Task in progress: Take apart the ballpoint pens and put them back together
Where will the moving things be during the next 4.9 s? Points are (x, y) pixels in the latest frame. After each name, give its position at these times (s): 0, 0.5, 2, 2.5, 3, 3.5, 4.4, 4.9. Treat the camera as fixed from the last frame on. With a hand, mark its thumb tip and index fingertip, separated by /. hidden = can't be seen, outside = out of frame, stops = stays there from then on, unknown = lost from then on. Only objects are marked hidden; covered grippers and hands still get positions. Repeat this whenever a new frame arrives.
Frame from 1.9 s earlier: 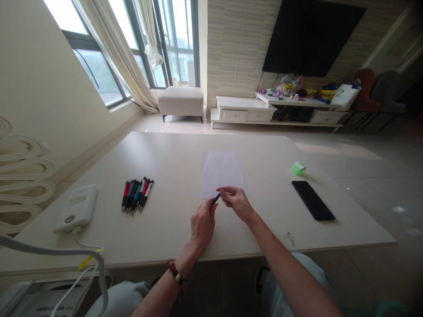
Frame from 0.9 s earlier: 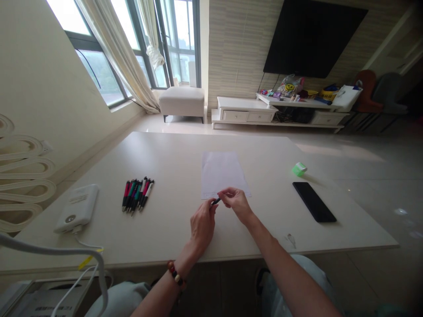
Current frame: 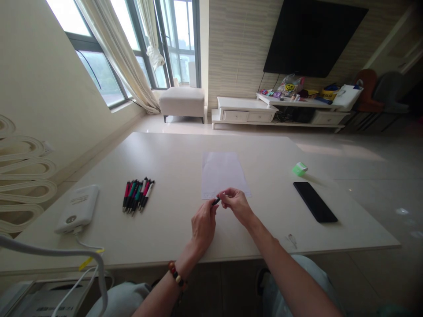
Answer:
white ballpoint pen with black grip: (215, 203) (215, 202) (271, 185) (257, 178) (251, 186) (249, 187) (254, 206) (232, 198)
left hand: (214, 207)/(216, 201) (215, 207)/(217, 202) (238, 217)/(241, 208) (239, 217)/(239, 203) unknown
right hand: (221, 195)/(220, 195) (219, 195)/(218, 196) (282, 171)/(277, 182) (258, 170)/(248, 176) (241, 184)/(237, 187) (240, 187)/(237, 192) (244, 198)/(246, 176) (233, 201)/(233, 193)

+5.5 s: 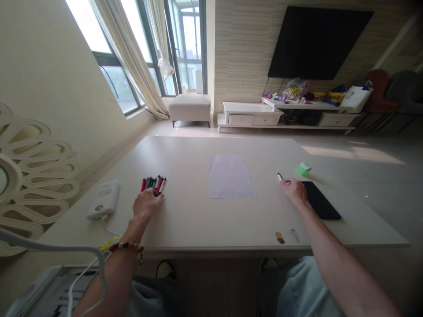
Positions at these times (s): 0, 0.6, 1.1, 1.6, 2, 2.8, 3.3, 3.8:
white ballpoint pen with black grip: (162, 187) (192, 184) (225, 203) (220, 210) (217, 205) (218, 204) (219, 204) (215, 204)
black pen grip section with tip: hidden hidden hidden hidden (223, 206) (224, 204) (225, 205) (231, 197)
left hand: (164, 193)/(158, 195) (190, 191)/(187, 198) (220, 203)/(226, 194) (217, 210)/(218, 215) (214, 207)/(217, 210) (216, 207)/(218, 209) (217, 208)/(218, 211) (220, 206)/(222, 210)
right hand: (282, 182)/(286, 183) (246, 186)/(244, 191) (229, 198)/(228, 205) (224, 213)/(224, 218) (225, 205)/(224, 212) (226, 204)/(225, 204) (228, 202)/(229, 204) (233, 197)/(235, 190)

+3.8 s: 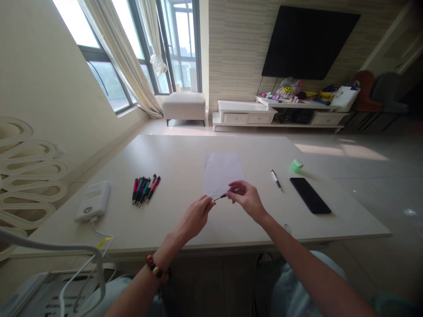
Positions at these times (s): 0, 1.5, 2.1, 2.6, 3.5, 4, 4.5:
white ballpoint pen with black grip: (210, 203) (217, 207) (216, 207) (219, 208) stops
black pen grip section with tip: (225, 195) (243, 203) stops
thin pen ink refill: (217, 198) (221, 196) (219, 196) (223, 197) (232, 205) stops
left hand: (214, 204)/(216, 208) (221, 203)/(223, 211) (220, 202)/(221, 211) (222, 204)/(224, 212) (222, 195)/(220, 196) (236, 310)/(229, 309) (232, 252)/(231, 256)
right hand: (227, 195)/(229, 188) (234, 193)/(234, 192) (237, 197)/(237, 200) (223, 195)/(222, 200) (241, 185)/(240, 186) (241, 314)/(238, 310) unknown

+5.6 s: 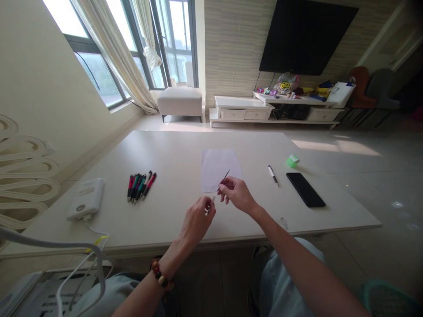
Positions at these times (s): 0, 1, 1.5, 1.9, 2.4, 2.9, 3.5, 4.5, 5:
black pen grip section with tip: (241, 198) (241, 198) (239, 196) (239, 195) (239, 194) (236, 188) (232, 181) (223, 195) (218, 200)
thin pen ink refill: (224, 179) (215, 191) (214, 191) (215, 193) (219, 198) (221, 198) (219, 197) hidden hidden
left hand: (213, 205)/(213, 207) (215, 199)/(218, 202) (214, 199)/(216, 206) (214, 200)/(216, 207) (218, 204)/(219, 211) (219, 204)/(221, 211) (217, 204)/(219, 212) (218, 203)/(220, 202) (218, 205)/(220, 204)
right hand: (221, 186)/(220, 187) (231, 187)/(230, 186) (238, 202)/(235, 198) (238, 201)/(236, 197) (232, 185)/(234, 183) (223, 196)/(224, 192) (232, 183)/(231, 179) (217, 201)/(221, 199) (219, 197)/(221, 198)

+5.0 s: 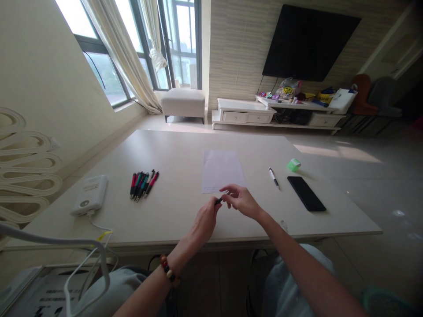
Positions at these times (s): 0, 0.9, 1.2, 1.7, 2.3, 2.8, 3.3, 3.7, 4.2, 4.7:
white ballpoint pen with black grip: (216, 203) (218, 202) (217, 202) (217, 202) (216, 200) (217, 199) (214, 197) (252, 173) (270, 176) (258, 172)
left hand: (220, 205)/(222, 204) (221, 204)/(223, 205) (221, 204)/(223, 206) (221, 204)/(223, 207) (221, 202)/(223, 206) (222, 201)/(223, 204) (206, 187)/(216, 188) (234, 204)/(237, 207) (240, 211)/(240, 212) (239, 207)/(241, 197)
right hand: (222, 197)/(223, 198) (224, 196)/(224, 196) (222, 196)/(224, 197) (221, 196)/(222, 195) (221, 193)/(221, 195) (221, 192)/(219, 194) (215, 202)/(210, 193) (255, 167)/(252, 169) (285, 162)/(280, 176) (257, 160)/(249, 167)

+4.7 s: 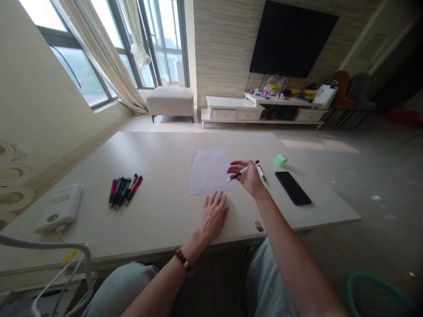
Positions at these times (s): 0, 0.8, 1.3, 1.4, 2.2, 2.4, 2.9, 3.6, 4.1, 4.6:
white ballpoint pen with black grip: (243, 171) (233, 178) (235, 177) (235, 176) (221, 183) (215, 179) (258, 171) (258, 176) stops
red ballpoint pen with black grip: (135, 188) (135, 188) (135, 188) (135, 188) (135, 188) (135, 188) (135, 188) (136, 186) (136, 187) (192, 186)
left hand: (227, 209)/(229, 197) (226, 208)/(226, 197) (226, 208)/(226, 197) (225, 207)/(226, 197) (232, 208)/(233, 212) (227, 198)/(229, 202) (222, 205)/(222, 204) (136, 192)/(135, 195) (135, 194)/(131, 194) (195, 191)/(197, 194)
right hand: (243, 159)/(235, 167) (228, 179)/(225, 184) (228, 178)/(225, 181) (228, 176)/(224, 178) (217, 185)/(216, 172) (217, 192)/(218, 180) (259, 177)/(259, 176) (244, 182)/(248, 190) (226, 202)/(230, 207) (208, 191)/(203, 205)

